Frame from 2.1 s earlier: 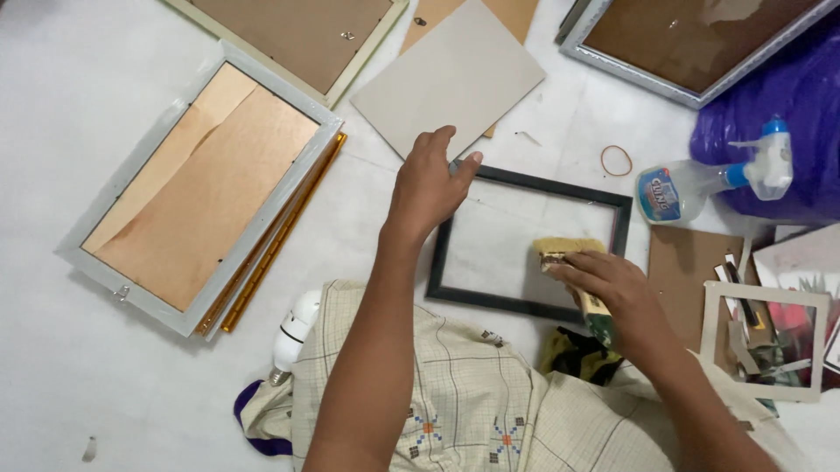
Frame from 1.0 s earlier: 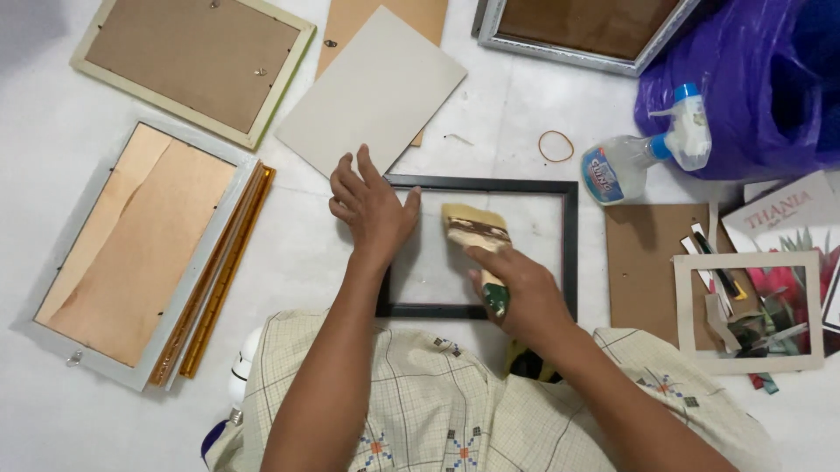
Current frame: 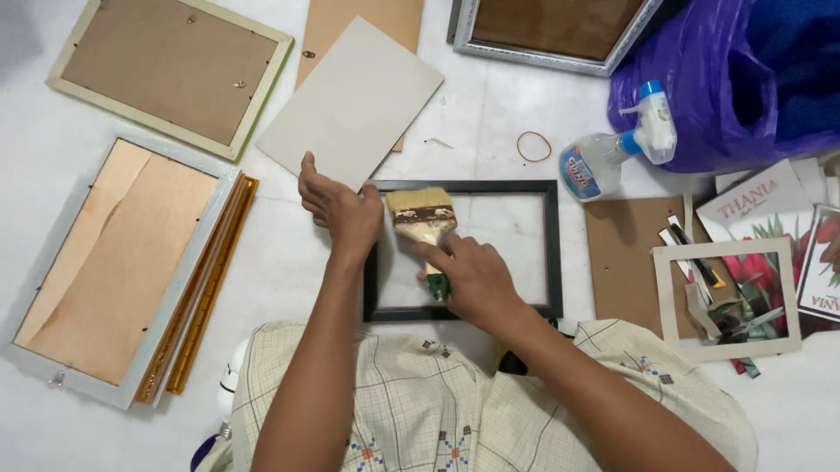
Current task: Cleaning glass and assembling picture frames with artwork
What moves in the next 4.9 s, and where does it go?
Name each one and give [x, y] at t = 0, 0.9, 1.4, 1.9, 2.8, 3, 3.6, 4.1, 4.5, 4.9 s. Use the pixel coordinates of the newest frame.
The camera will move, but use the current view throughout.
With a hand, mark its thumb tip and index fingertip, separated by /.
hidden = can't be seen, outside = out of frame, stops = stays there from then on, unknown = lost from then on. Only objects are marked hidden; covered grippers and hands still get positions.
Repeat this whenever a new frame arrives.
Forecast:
wide paintbrush with green-tipped handle: [427, 233] [474, 243] [562, 255] [560, 248] [552, 252] [566, 182] [538, 215] [386, 244] [415, 228] [405, 216]
left hand: [370, 186]/[310, 155] [354, 178]/[292, 160] [359, 174]/[298, 159] [359, 171]/[298, 160] [356, 168]/[296, 157] [355, 170]/[295, 159] [356, 167]/[294, 156] [351, 161]/[289, 154] [338, 153]/[283, 151] [334, 152]/[281, 151]
right hand: [442, 278]/[412, 244] [484, 281]/[461, 250] [564, 228]/[574, 257] [556, 229]/[577, 249] [548, 228]/[562, 244] [562, 183]/[561, 180] [531, 222]/[533, 217] [386, 264]/[377, 251] [429, 200]/[428, 210] [412, 198]/[415, 204]

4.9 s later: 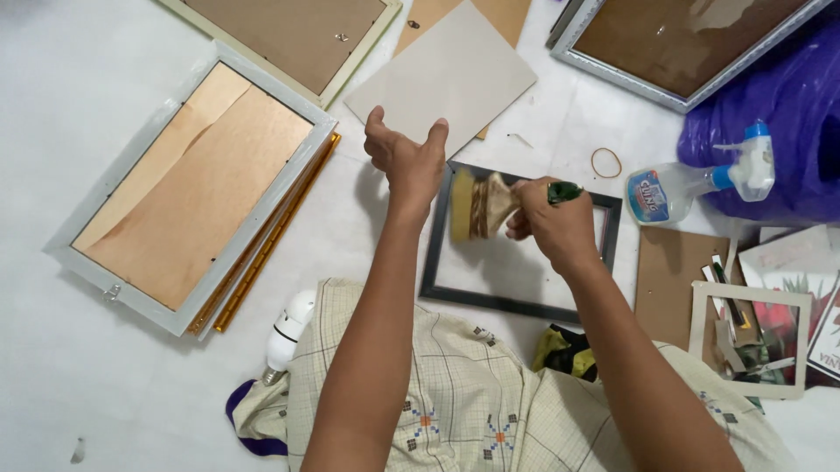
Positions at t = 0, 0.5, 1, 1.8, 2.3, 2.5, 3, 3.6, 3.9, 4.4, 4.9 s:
wide paintbrush with green-tipped handle: [503, 203] [596, 250] [689, 282] [712, 244] [702, 245] [706, 242] [719, 243] [705, 247] [729, 249] [753, 250] [734, 272]
yellow and black cleaning cloth: [566, 353] [566, 353] [566, 353] [575, 343] [586, 346] [606, 356] [493, 203] [465, 177] [498, 192] [569, 237] [478, 217]
left hand: [442, 125]/[382, 112] [464, 146]/[433, 125] [545, 253]/[541, 246] [584, 360]/[555, 310] [575, 368]/[558, 345] [590, 368]/[593, 344] [522, 235]/[490, 205] [486, 215]/[456, 173] [513, 229]/[500, 197] [567, 270]/[571, 253] [472, 243]/[474, 231]
right hand: [518, 187]/[514, 194] [620, 235]/[613, 242] [692, 227]/[687, 254] [689, 239]/[692, 270] [677, 239]/[680, 268] [682, 239]/[687, 268] [695, 234]/[697, 268] [679, 238]/[682, 269] [705, 230]/[706, 270] [724, 229]/[724, 274] [716, 239]/[702, 265]

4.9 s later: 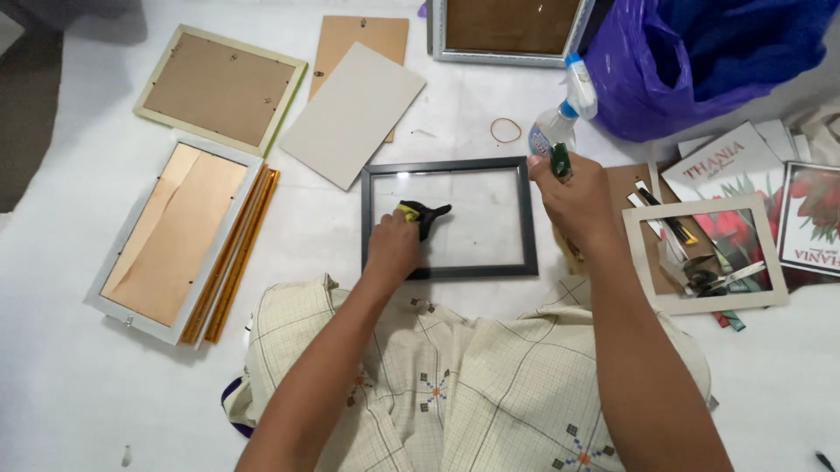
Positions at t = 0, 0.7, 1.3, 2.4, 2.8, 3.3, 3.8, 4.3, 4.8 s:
wide paintbrush with green-tipped handle: [563, 184] [482, 189] [358, 157] [477, 240] [517, 225] [496, 191] [358, 191] [529, 190] [577, 233]
yellow and black cleaning cloth: [416, 218] [283, 229] [266, 231] [278, 235] stops
left hand: [408, 239]/[410, 229] [336, 194]/[301, 170] [332, 192]/[304, 166] [343, 207]/[321, 175] [351, 209]/[322, 176] [353, 207]/[324, 176] [354, 204]/[323, 171] [367, 202]/[333, 174] [337, 172]/[341, 183]
right hand: [535, 162]/[539, 187] [483, 200]/[505, 211] [383, 155]/[387, 150] [489, 236]/[495, 233] [513, 212]/[544, 231] [505, 179]/[523, 200] [372, 191]/[380, 193] [526, 194]/[536, 211] [575, 234]/[581, 215]

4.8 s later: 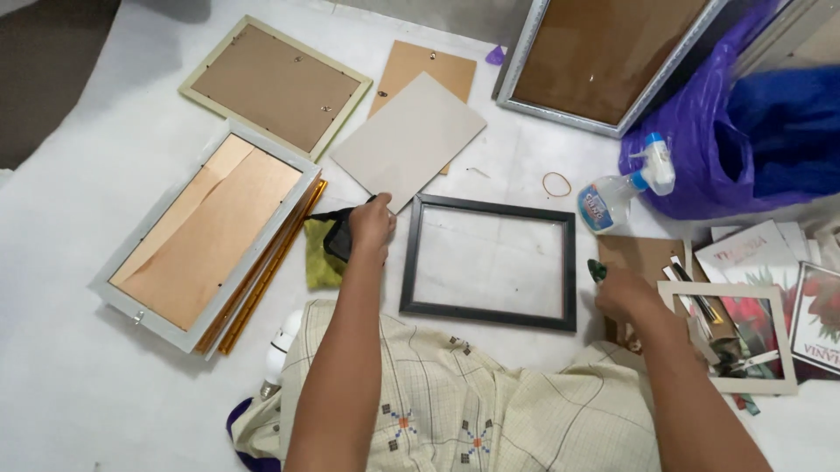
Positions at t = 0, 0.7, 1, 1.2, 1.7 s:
wide paintbrush with green-tipped handle: [609, 295] [604, 298] [607, 325] stops
right hand: [604, 295]/[608, 277] [601, 282]/[613, 243] [550, 270]/[566, 253] [544, 276]/[555, 256] [541, 277]/[556, 250]

